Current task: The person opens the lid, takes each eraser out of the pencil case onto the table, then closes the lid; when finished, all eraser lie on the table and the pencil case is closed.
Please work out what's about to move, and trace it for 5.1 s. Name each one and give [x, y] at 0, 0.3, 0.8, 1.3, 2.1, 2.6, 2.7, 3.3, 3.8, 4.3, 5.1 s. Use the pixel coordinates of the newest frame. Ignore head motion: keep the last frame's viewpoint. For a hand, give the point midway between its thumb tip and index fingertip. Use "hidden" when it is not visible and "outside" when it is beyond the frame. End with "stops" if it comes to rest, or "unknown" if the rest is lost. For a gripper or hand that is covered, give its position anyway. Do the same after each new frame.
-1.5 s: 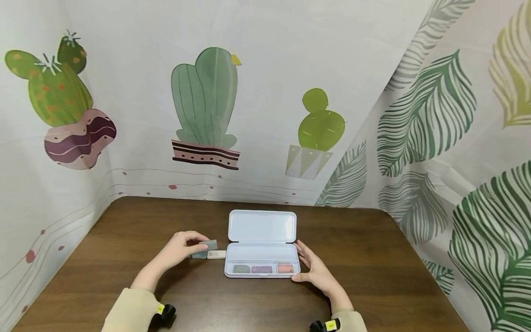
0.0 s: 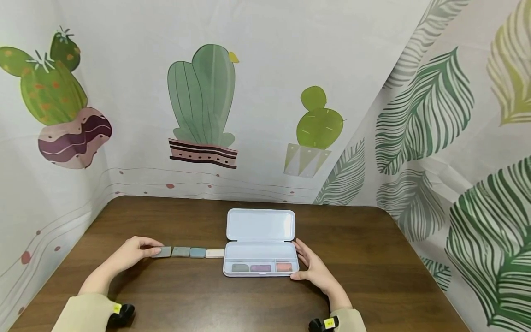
left hand: [162, 251] [163, 250] [165, 250] [166, 250] [167, 246] [189, 243] [195, 244] [229, 257] [241, 265] [242, 270] [244, 271]

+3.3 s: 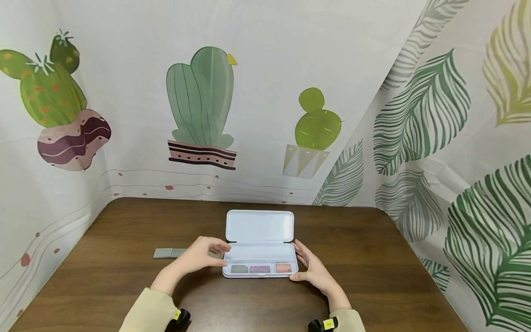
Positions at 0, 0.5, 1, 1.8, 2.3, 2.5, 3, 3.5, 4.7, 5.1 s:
gray-green eraser: [240, 269] [240, 269] [240, 269] [240, 269] [240, 269] [240, 269] [243, 270] [242, 269] [242, 270] [228, 261]
left hand: [228, 258] [240, 266] [241, 271] [243, 272] [243, 269] [243, 268] [242, 267] [243, 267] [243, 268] [231, 258]

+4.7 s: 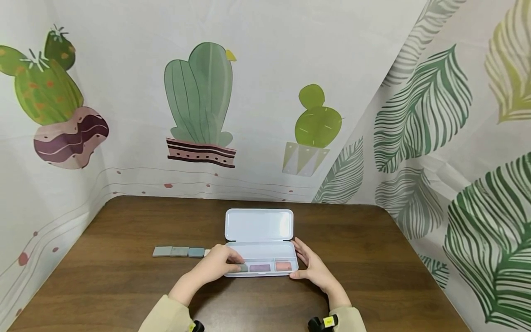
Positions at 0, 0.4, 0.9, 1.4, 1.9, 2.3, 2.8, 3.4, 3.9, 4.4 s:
gray-green eraser: [241, 268] [228, 259] [213, 260] stops
left hand: [243, 267] [231, 257] [216, 259] [216, 265] [218, 263] [218, 262] [218, 262] [221, 258] [240, 260] [259, 268]

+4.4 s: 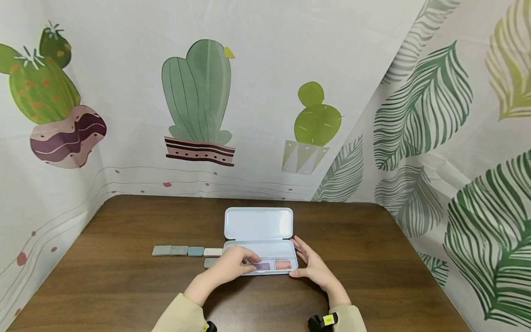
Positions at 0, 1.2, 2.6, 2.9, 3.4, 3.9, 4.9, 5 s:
purple eraser: [261, 267] [261, 267] [263, 267] [264, 266] [263, 266] [260, 265] [212, 253] [205, 256]
left hand: [259, 267] [262, 268] [263, 266] [263, 266] [263, 267] [261, 263] [214, 253] [207, 256]

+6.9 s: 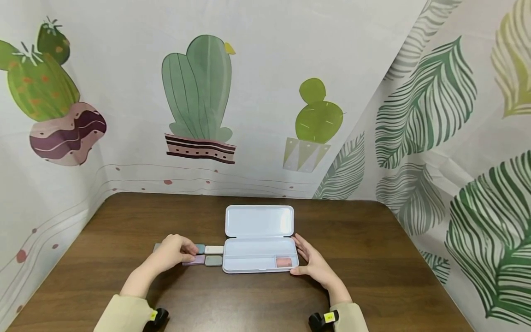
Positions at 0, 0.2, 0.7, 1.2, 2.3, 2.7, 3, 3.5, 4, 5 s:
left hand: [196, 257] [196, 257] [207, 246] [237, 246] [285, 262] [287, 265] [289, 267] [290, 266] stops

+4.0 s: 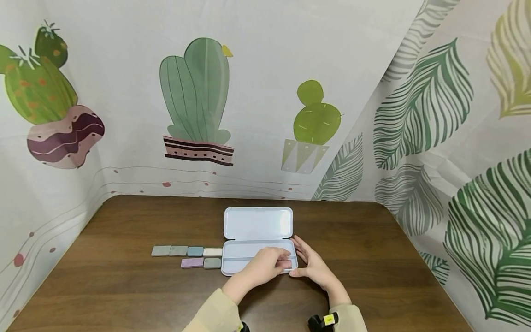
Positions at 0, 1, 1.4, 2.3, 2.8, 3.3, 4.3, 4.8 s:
pink eraser: [285, 265] [284, 263] [284, 263] [262, 257] [223, 254] [191, 255] [171, 263] [172, 263]
left hand: [291, 261] [292, 265] [292, 266] [271, 258] [231, 255] [198, 255] [177, 262] [177, 260]

